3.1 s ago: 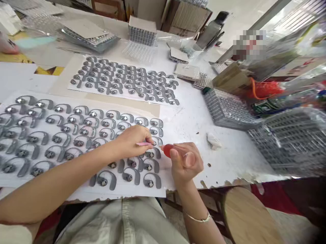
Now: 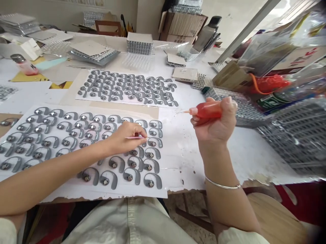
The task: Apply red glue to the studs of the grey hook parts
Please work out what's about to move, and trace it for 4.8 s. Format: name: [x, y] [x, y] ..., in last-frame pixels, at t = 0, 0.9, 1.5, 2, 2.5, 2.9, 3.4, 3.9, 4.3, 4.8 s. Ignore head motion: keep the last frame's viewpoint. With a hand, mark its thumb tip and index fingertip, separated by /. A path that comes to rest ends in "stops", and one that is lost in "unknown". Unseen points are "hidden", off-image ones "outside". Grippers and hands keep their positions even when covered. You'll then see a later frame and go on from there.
red glue squeeze bottle: [210, 110] [173, 125] [168, 125] [167, 126] [168, 125] [168, 126] [173, 126] [172, 127] [171, 128] [171, 129]
pink tweezers: [137, 138] [142, 154] [143, 158] [143, 158] [144, 158] [144, 157] [143, 156] [143, 156] [143, 155] [145, 145]
right hand: [225, 99]/[207, 103] [166, 120]/[168, 124] [160, 122]/[164, 124] [160, 122]/[163, 124] [161, 121]/[164, 124] [161, 122]/[164, 124] [165, 122]/[168, 126] [164, 123]/[167, 126] [163, 124]/[165, 127] [162, 125]/[166, 128]

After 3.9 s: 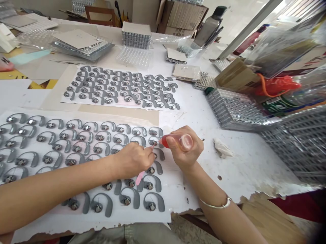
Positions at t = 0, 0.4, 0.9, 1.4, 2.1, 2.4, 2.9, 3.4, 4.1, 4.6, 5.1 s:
pink tweezers: [142, 173] [141, 171] [144, 159] [143, 153] [143, 146] [142, 145] [141, 140] stops
left hand: [147, 154]/[149, 155] [147, 153]/[149, 155] [144, 152]/[148, 153] [146, 151]/[150, 152] [149, 149]/[151, 150] [149, 149]/[151, 149] [150, 146]/[150, 146] stops

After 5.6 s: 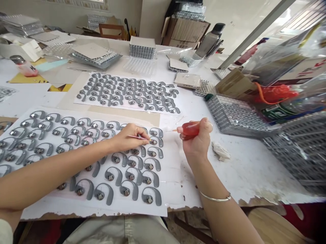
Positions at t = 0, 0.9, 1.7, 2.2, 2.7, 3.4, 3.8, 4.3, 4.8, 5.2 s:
red glue squeeze bottle: [194, 129] [177, 125] [168, 128] [169, 128] [170, 127] [170, 128] [170, 128] [175, 129] [173, 128] [172, 129]
pink tweezers: [143, 142] [144, 153] [146, 156] [146, 155] [147, 154] [146, 153] [146, 147] stops
right hand: [208, 118]/[195, 127] [173, 117]/[174, 123] [161, 123]/[164, 128] [162, 123]/[165, 128] [162, 122]/[165, 128] [163, 122]/[165, 127] [163, 123]/[166, 127] [167, 123]/[169, 128] [166, 123]/[169, 128] [164, 124]/[169, 127]

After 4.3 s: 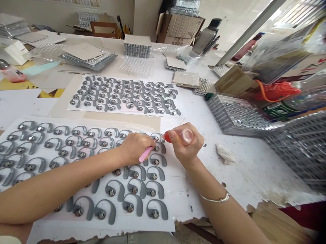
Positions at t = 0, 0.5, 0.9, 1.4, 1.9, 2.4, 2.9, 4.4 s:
red glue squeeze bottle: [178, 136] [176, 135] [175, 136] [174, 137] [174, 138] stops
pink tweezers: [147, 152] [146, 152] [147, 153] [146, 152] [146, 149] [145, 144] [145, 139] [144, 134]
left hand: [151, 147]/[154, 148] [150, 147]/[153, 148] [150, 148]/[153, 148] [150, 147]/[154, 147] [150, 146]/[152, 148] [151, 144]/[155, 144] [151, 142]/[153, 144] [152, 140]/[152, 140]
right hand: [169, 130]/[172, 135] [169, 130]/[171, 136] [167, 131]/[171, 134] [165, 132]/[170, 136] stops

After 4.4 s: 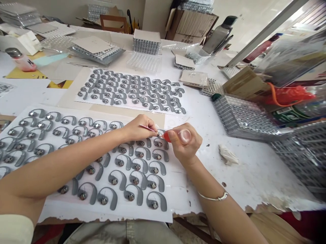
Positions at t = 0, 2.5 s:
red glue squeeze bottle: [177, 136] [217, 127]
pink tweezers: [149, 129] [60, 146]
left hand: [157, 135]/[156, 136] [79, 132]/[74, 122]
right hand: [169, 130]/[173, 135] [221, 110]/[216, 123]

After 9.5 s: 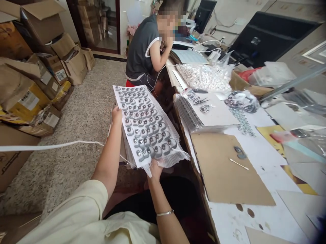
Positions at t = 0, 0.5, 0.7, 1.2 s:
right hand: [153, 155]/[157, 150] [157, 165]/[158, 162] [183, 211]/[180, 200] unknown

